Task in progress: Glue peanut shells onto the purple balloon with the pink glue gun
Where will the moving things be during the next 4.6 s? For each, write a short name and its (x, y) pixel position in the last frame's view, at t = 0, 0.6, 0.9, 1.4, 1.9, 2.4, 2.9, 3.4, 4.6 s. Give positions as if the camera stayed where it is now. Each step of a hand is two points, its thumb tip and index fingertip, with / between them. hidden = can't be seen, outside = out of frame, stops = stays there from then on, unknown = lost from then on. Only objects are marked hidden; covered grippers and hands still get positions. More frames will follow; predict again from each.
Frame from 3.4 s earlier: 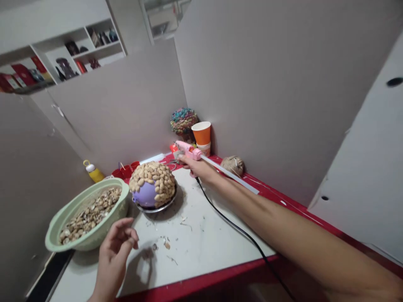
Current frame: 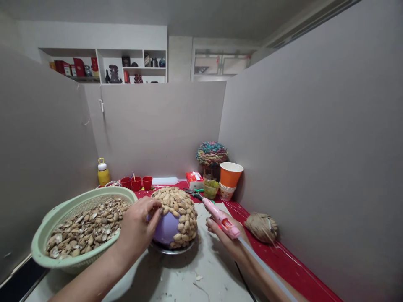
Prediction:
pink glue gun: (222, 219) (220, 220) (219, 221) (217, 222) (218, 222) (239, 223) (240, 247) (224, 252) (227, 257)
single peanut shell: (160, 206) (163, 204) (164, 205) (164, 207) (164, 207) (172, 221) (208, 260) (199, 271) (202, 275)
left hand: (159, 207)/(162, 208) (161, 207)/(164, 209) (162, 206)/(165, 208) (162, 206)/(165, 209) (167, 208)/(166, 209) (175, 223)/(171, 224) (211, 261)/(204, 262) (203, 273)/(191, 262) (205, 279)/(195, 266)
right hand: (207, 220)/(210, 225) (208, 220)/(211, 227) (207, 221)/(214, 229) (206, 222)/(211, 228) (207, 222)/(213, 230) (216, 222)/(217, 230) (217, 259)/(220, 256) (209, 275)/(204, 261) (205, 270)/(208, 263)

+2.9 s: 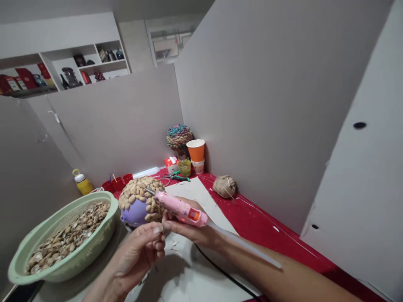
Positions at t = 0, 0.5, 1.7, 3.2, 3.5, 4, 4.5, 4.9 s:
pink glue gun: (181, 210) (172, 218) (175, 220) (173, 222) (178, 215) (171, 236) (171, 242) (171, 244)
single peanut shell: (163, 228) (160, 239) (160, 241) (155, 236) (145, 230) (131, 231) (134, 233) (134, 233)
left hand: (162, 228)/(162, 231) (160, 239)/(156, 235) (159, 243)/(156, 237) (156, 235)/(151, 232) (144, 230)/(139, 223) (130, 233)/(126, 225) stops
right hand: (161, 224)/(169, 221) (157, 238)/(160, 230) (156, 237)/(163, 230) (157, 236)/(167, 232) (161, 227)/(161, 220) (156, 251)/(170, 245) (156, 254)/(170, 248) (157, 252)/(172, 248)

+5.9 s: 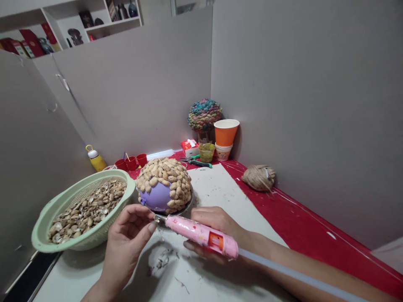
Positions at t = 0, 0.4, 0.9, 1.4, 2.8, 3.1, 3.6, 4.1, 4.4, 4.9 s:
pink glue gun: (201, 236) (201, 237) (200, 239) (200, 239) (200, 238) (201, 239) (201, 241) (201, 242) (200, 241) (230, 198)
single peanut shell: (156, 219) (156, 220) (153, 219) (151, 218) (155, 220) (156, 220) (155, 218) (154, 217) (154, 217) (125, 205)
left hand: (154, 221)/(147, 213) (152, 222)/(145, 214) (149, 222)/(141, 213) (147, 222)/(139, 212) (151, 224)/(143, 215) (153, 223)/(146, 214) (153, 222)/(146, 214) (151, 221)/(143, 213) (149, 221)/(140, 212) (123, 211)/(114, 207)
right hand: (185, 242)/(203, 239) (185, 241)/(201, 239) (186, 243)/(203, 240) (185, 243)/(203, 240) (186, 242)/(203, 240) (187, 242)/(203, 241) (187, 243)/(206, 241) (187, 241)/(206, 241) (186, 239)/(206, 241) (198, 196)/(193, 184)

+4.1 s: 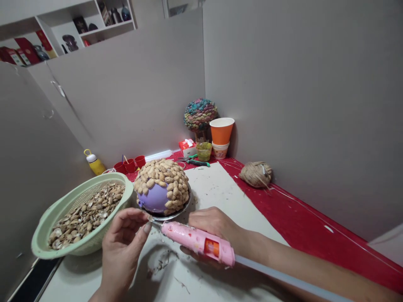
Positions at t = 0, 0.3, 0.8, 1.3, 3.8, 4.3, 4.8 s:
pink glue gun: (198, 242) (197, 242) (223, 198) hidden hidden (175, 160) (175, 161)
single peanut shell: (151, 220) (151, 219) (121, 209) (119, 192) (147, 182) (144, 180) hidden
left hand: (148, 223)/(140, 216) (146, 224)/(137, 215) (119, 215)/(111, 212) (119, 194)/(120, 196) (141, 185)/(146, 184) (141, 183)/(144, 186) (135, 178)/(137, 176)
right hand: (185, 242)/(203, 241) (183, 240)/(203, 241) (193, 196)/(188, 185) unknown

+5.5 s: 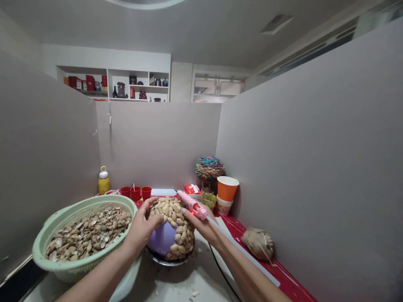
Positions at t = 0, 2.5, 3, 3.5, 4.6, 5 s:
pink glue gun: (193, 206) (223, 214) (220, 219) (222, 221) (220, 221) (230, 223)
right hand: (183, 208)/(180, 203) (207, 211)/(203, 214) (208, 219)/(208, 225) (207, 222)/(208, 228) (208, 221)/(207, 225) (213, 221)/(211, 230)

